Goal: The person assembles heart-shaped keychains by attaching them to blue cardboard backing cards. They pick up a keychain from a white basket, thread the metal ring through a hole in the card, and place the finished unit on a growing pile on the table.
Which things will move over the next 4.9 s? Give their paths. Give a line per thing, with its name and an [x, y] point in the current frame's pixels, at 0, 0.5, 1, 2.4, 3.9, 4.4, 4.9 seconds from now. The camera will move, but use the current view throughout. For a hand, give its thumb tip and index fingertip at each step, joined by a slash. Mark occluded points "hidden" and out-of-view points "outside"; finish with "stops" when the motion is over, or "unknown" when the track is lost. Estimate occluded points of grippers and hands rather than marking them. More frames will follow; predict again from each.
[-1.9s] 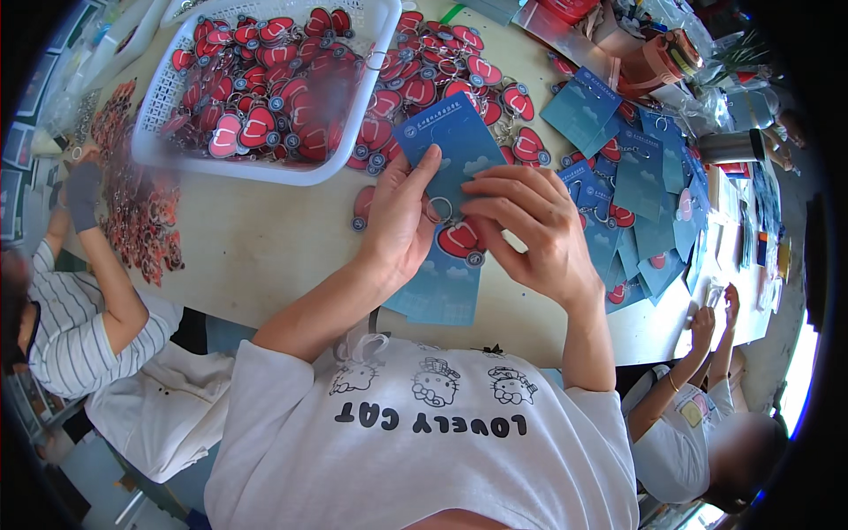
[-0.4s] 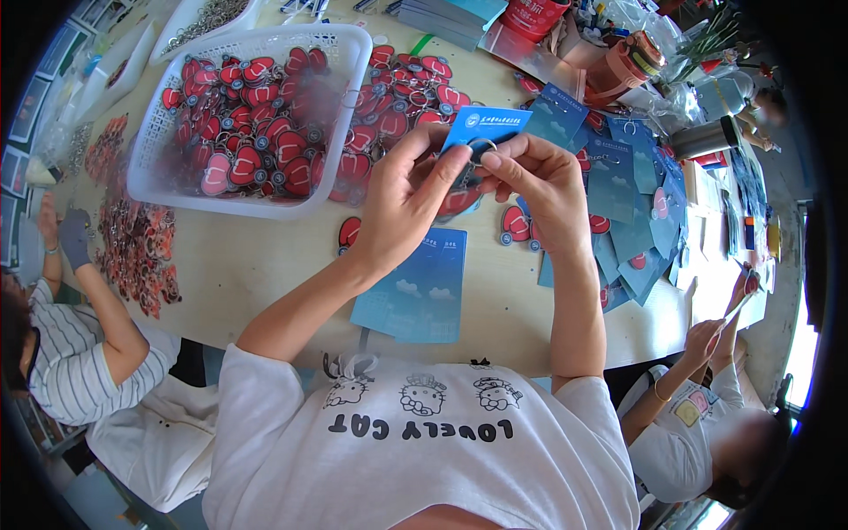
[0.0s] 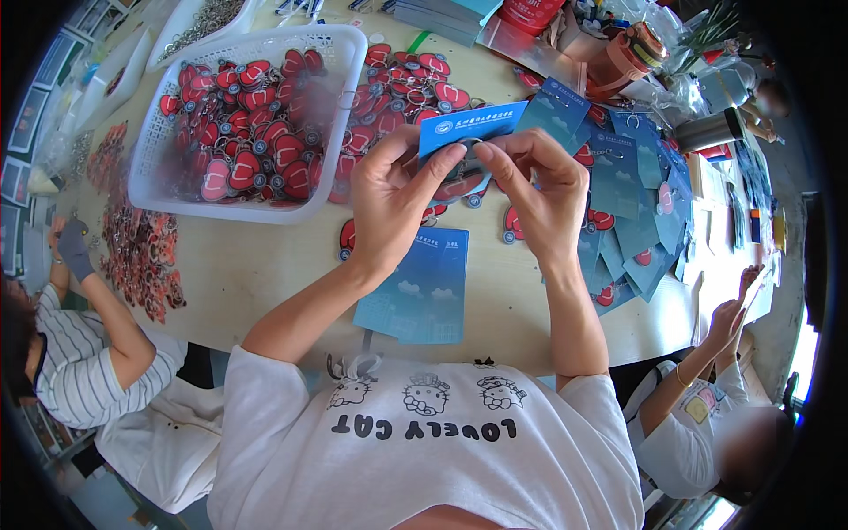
blue backing card: [469, 146] [469, 172] [462, 186] [611, 168] [611, 168] hidden hidden
red heart keychain: [457, 188] [458, 214] [460, 228] hidden hidden hidden hidden
blue backing card: [403, 288] [403, 288] [403, 288] [386, 258] [421, 173] [588, 140] [592, 141]
red heart keychain: hidden hidden hidden [501, 157] [431, 218] hidden hidden
left hand: [456, 148]/[457, 137] [451, 159]/[453, 141] [448, 159]/[455, 136] [380, 235]/[379, 217] [406, 171]/[399, 142] [419, 270]/[385, 238] [408, 275]/[381, 262]
right hand: [479, 153]/[488, 152] [488, 153]/[488, 142] [481, 157]/[479, 145] [480, 156]/[485, 144] [436, 170]/[458, 128] [589, 127]/[607, 101] [483, 161]/[493, 152]

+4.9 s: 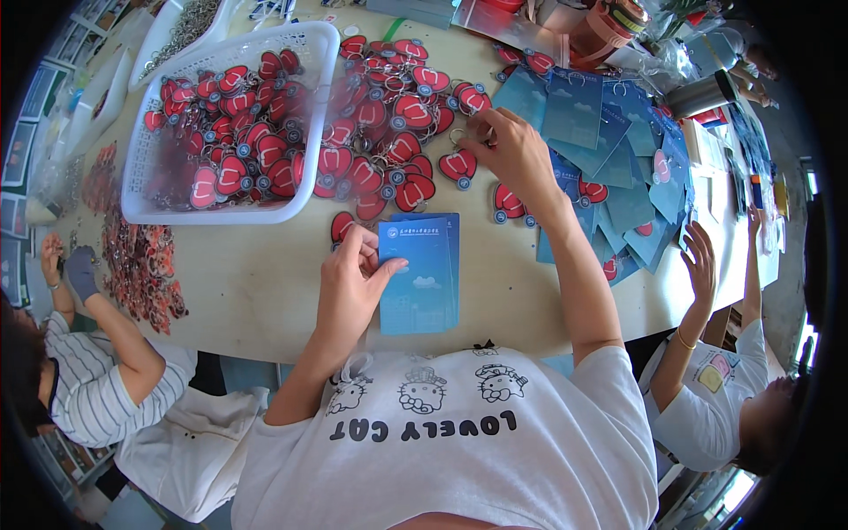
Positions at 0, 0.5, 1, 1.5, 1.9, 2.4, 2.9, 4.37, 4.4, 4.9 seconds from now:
blue backing card: [415, 276] [407, 283] [374, 198] [415, 180] [417, 171] [402, 163] [412, 158] [616, 127] stops
red heart keychain: [457, 164] [460, 178] [500, 161] [440, 203] [426, 207] [416, 216] [429, 199] hidden hidden hidden
left hand: [403, 263]/[374, 252] [388, 262]/[367, 255] [336, 189]/[325, 178] [410, 174]/[402, 148] [398, 168]/[391, 145] [397, 164]/[379, 142] [407, 164]/[399, 137] [415, 276]/[383, 259] [413, 276]/[383, 261] [396, 275]/[378, 266]
right hand: [469, 142]/[478, 131] [470, 153]/[474, 143] [505, 168]/[512, 166] [429, 155]/[444, 162] [435, 154]/[473, 91] [432, 160]/[435, 141] [440, 146]/[451, 134] [602, 105]/[621, 78] [569, 117]/[579, 86] [439, 203]/[419, 194]

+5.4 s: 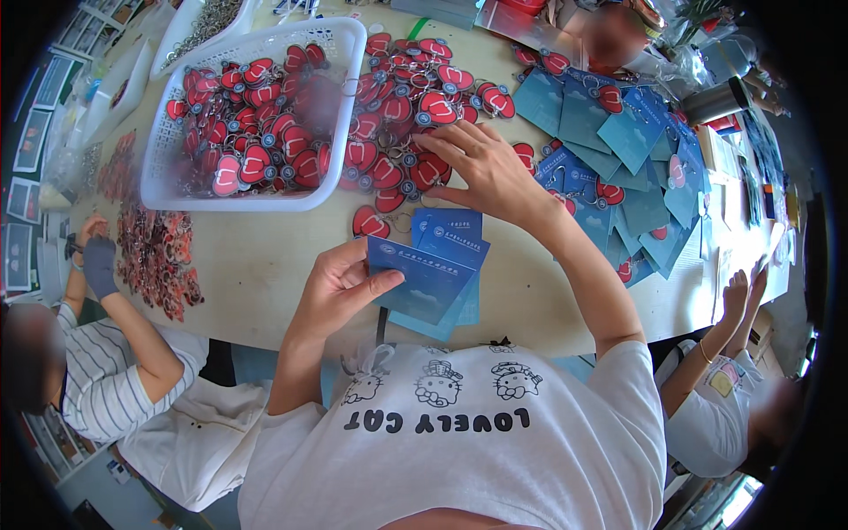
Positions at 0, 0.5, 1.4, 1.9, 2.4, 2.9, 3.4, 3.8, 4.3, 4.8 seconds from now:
blue backing card: [419, 281] [403, 252] [398, 138] [469, 98] [467, 88] [485, 94] [489, 109] [486, 108] [488, 117] [690, 152]
red heart keychain: [496, 102] [497, 118] [515, 130] [502, 128] [469, 157] [473, 141] [480, 156] [478, 158] [480, 172] [678, 164]
blue backing card: [448, 311] [448, 311] [448, 311] [448, 311] [448, 311] [448, 311] [448, 311] [448, 311] [448, 311] [449, 279]
left hand: [396, 277]/[401, 255] [385, 242]/[384, 205] [383, 126]/[377, 110] [468, 102]/[465, 78] [467, 105]/[464, 93] [472, 117]/[464, 107] [458, 116]/[457, 95] [455, 114]/[461, 97] [463, 122]/[463, 100] [428, 272]/[408, 245]
right hand: [437, 184]/[425, 146] [499, 125]/[512, 98] [514, 132]/[518, 123] [508, 109]/[511, 101] [492, 130]/[501, 112] [497, 114]/[509, 107] [488, 111]/[509, 111] [493, 106]/[489, 102] [485, 118]/[493, 109] [700, 141]/[695, 133]

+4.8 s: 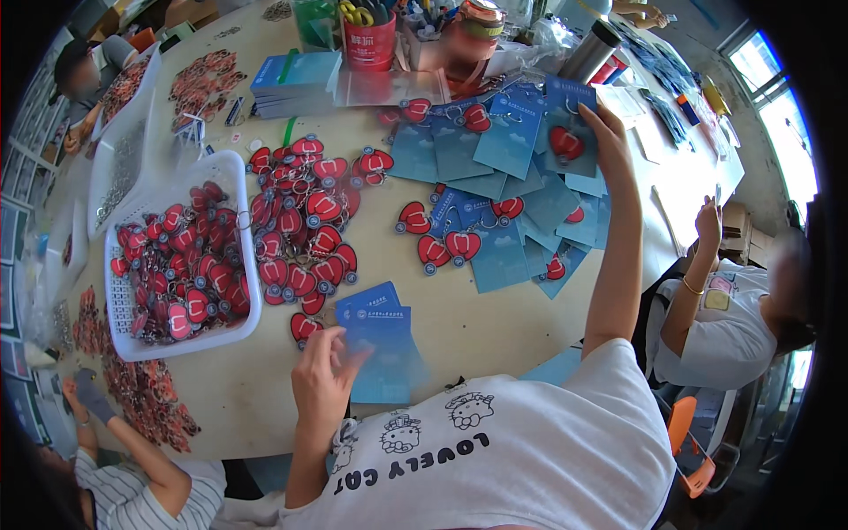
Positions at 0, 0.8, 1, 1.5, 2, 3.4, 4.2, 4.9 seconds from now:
blue backing card: [510, 134] [510, 134] [510, 134] [579, 149] [616, 148] hidden hidden hidden
blue backing card: [571, 126] [575, 137] [575, 137] [615, 159] hidden hidden hidden hidden
red heart keychain: [566, 143] [566, 148] [566, 148] [603, 165] hidden hidden hidden hidden
pile of blue cards with keychains: [510, 185] [518, 182] [528, 186] [558, 190] [577, 185] [572, 170] [550, 184] [550, 184]
heap of red heart keychains: [305, 219] [305, 219] [305, 219] [305, 219] [305, 219] [305, 219] [306, 211] [325, 204]
left hand: [368, 350]/[342, 333] [369, 341]/[346, 324] [372, 338]/[352, 322] [444, 321]/[430, 252] [527, 255]/[509, 172] [458, 227]/[458, 175] [325, 293]/[332, 254] [356, 257]/[360, 218]
right hand: [580, 107]/[574, 101] [428, 156]/[412, 136] [447, 161]/[432, 142] [484, 170]/[471, 152] [515, 167]/[504, 148] [544, 222]/[538, 197] [415, 235]/[393, 207] [302, 165]/[294, 152]

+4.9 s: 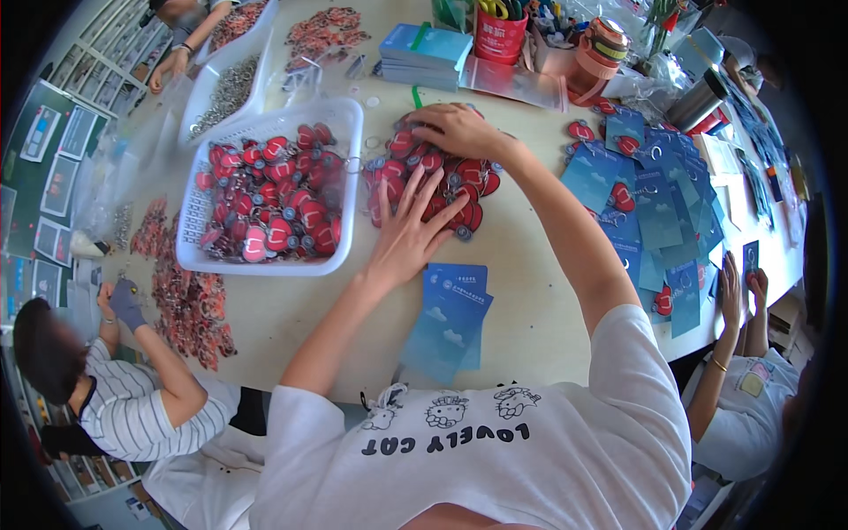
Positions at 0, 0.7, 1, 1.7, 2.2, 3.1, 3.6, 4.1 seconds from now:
blue backing card: [447, 333] [462, 317] [465, 314] [470, 309] [456, 313] [486, 189] [505, 205] [508, 229]
red heart keychain: hidden hidden hidden hidden hidden [576, 222] [522, 233] [514, 261]
thin stack of blue backing cards: [460, 285] [465, 320] hidden hidden hidden [477, 313] stops
left hand: [450, 233]/[465, 197] [463, 322]/[449, 274] [452, 304]/[439, 262] [462, 311]/[431, 291] [438, 295]/[422, 277] [476, 184]/[466, 179] [497, 211]/[499, 196] [504, 227]/[503, 207]
right hand: [418, 132]/[411, 119] [462, 290]/[470, 243] [479, 240]/[481, 209] [508, 186]/[499, 173] [529, 182]/[526, 171] [563, 188]/[563, 180] [539, 199]/[540, 190] [522, 216]/[530, 206]

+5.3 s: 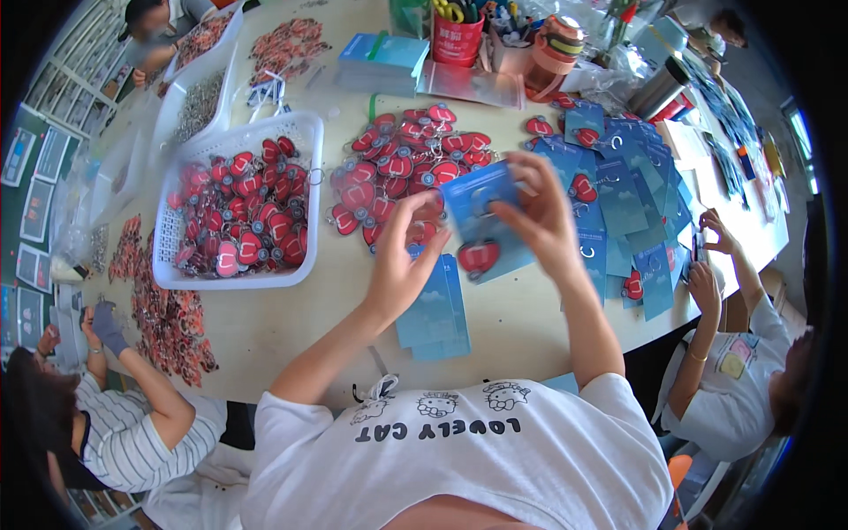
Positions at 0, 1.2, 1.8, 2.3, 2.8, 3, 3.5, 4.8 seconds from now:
red heart keychain: [478, 256] [547, 176] [547, 176] [547, 176] hidden hidden hidden hidden
blue backing card: [427, 305] [358, 245] [431, 196] [436, 211] hidden hidden hidden hidden
red heart keychain: hidden [427, 204] [445, 224] [441, 251] hidden hidden hidden hidden
blue backing card: hidden [429, 306] [429, 306] [429, 306] [431, 308] [431, 316] [382, 284] [409, 225]
red heart keychain: hidden hidden hidden hidden [423, 240] [423, 240] [426, 240] [429, 265]
left hand: [445, 229]/[436, 210] [339, 236]/[335, 217] [422, 197]/[419, 179] [429, 204]/[413, 180] [425, 295]/[394, 287] [414, 293]/[400, 293] [357, 283]/[354, 283] [406, 211]/[395, 188]
right hand: [501, 208]/[517, 156] [450, 185]/[448, 184] [444, 187]/[451, 174] [445, 201]/[463, 152] [562, 165]/[577, 128] [438, 211]/[439, 200] [424, 210]/[432, 204] [425, 215]/[442, 153]

